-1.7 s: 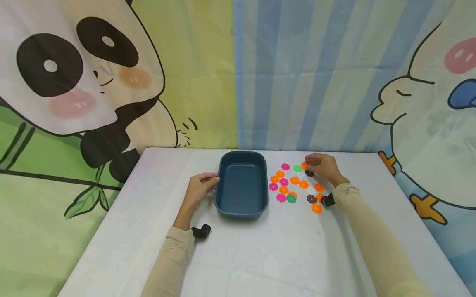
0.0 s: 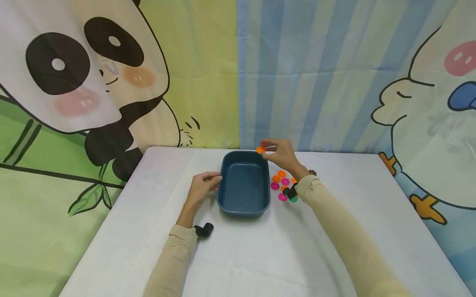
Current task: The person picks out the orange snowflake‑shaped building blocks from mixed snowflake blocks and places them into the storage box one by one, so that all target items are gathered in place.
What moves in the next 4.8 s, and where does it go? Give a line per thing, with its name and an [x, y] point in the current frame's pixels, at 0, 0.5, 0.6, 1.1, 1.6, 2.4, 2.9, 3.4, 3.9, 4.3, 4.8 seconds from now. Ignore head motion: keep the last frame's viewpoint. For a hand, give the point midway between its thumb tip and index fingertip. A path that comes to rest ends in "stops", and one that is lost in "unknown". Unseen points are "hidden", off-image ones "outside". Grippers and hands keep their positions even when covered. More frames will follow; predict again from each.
orange snowflake block: [261, 150] [242, 159] [241, 162] [242, 156] [232, 144] [229, 159] [230, 163] [230, 167] stops
right hand: [259, 148] [240, 158] [239, 160] [239, 155] [228, 142] [227, 157] [228, 162] [228, 165] [228, 164] [227, 151] [262, 147]

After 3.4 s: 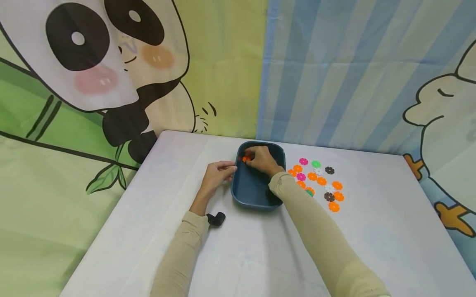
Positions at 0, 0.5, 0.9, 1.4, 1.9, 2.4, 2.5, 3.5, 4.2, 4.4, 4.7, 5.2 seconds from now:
orange snowflake block: [298, 168] [298, 168] [298, 168] [298, 168] [298, 168] [298, 168] [298, 168] [302, 167] [300, 160] [291, 154] [275, 149] [253, 148]
right hand: [243, 157] [243, 156] [245, 142] [282, 141] [293, 163] [296, 168] [296, 168] [297, 167] [299, 155] [292, 149] [276, 143] [254, 143]

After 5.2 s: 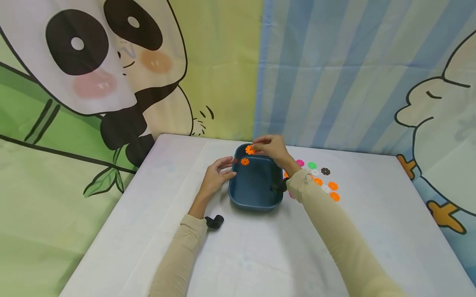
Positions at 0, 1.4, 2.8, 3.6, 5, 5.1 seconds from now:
orange snowflake block: [250, 149] [245, 169] stops
right hand: [251, 145] [245, 165] [245, 167] [255, 147] [287, 173] [287, 173]

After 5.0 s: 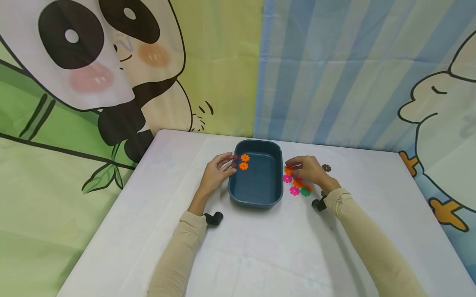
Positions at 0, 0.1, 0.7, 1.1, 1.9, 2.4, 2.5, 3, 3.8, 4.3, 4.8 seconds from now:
orange snowflake block: [289, 171] [289, 171] [290, 171] [292, 171] [281, 147] [260, 137] [257, 136] [246, 141] [240, 164] [241, 172] [242, 174]
right hand: [287, 170] [287, 170] [287, 171] [288, 174] [278, 147] [258, 137] [255, 136] [244, 139] [238, 163] [239, 171] [239, 174]

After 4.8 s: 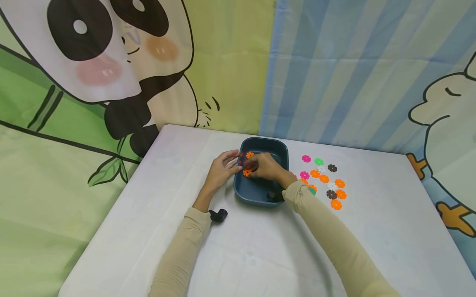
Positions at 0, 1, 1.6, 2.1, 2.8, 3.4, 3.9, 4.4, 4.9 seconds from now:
right hand: [244, 171] [244, 164] [273, 137] [308, 155] [315, 174] stops

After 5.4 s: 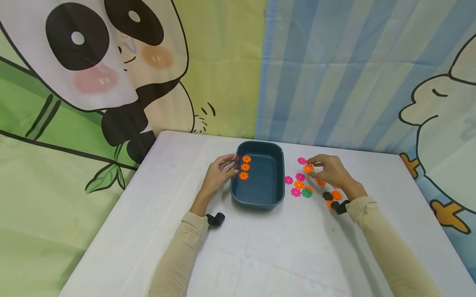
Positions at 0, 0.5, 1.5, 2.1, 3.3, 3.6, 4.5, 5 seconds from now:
orange snowflake block: [308, 168] [292, 154] [257, 137] [248, 147] [241, 182] stops
right hand: [307, 170] [291, 155] [255, 138] [246, 147] [240, 182] [240, 184] [239, 181] [243, 166]

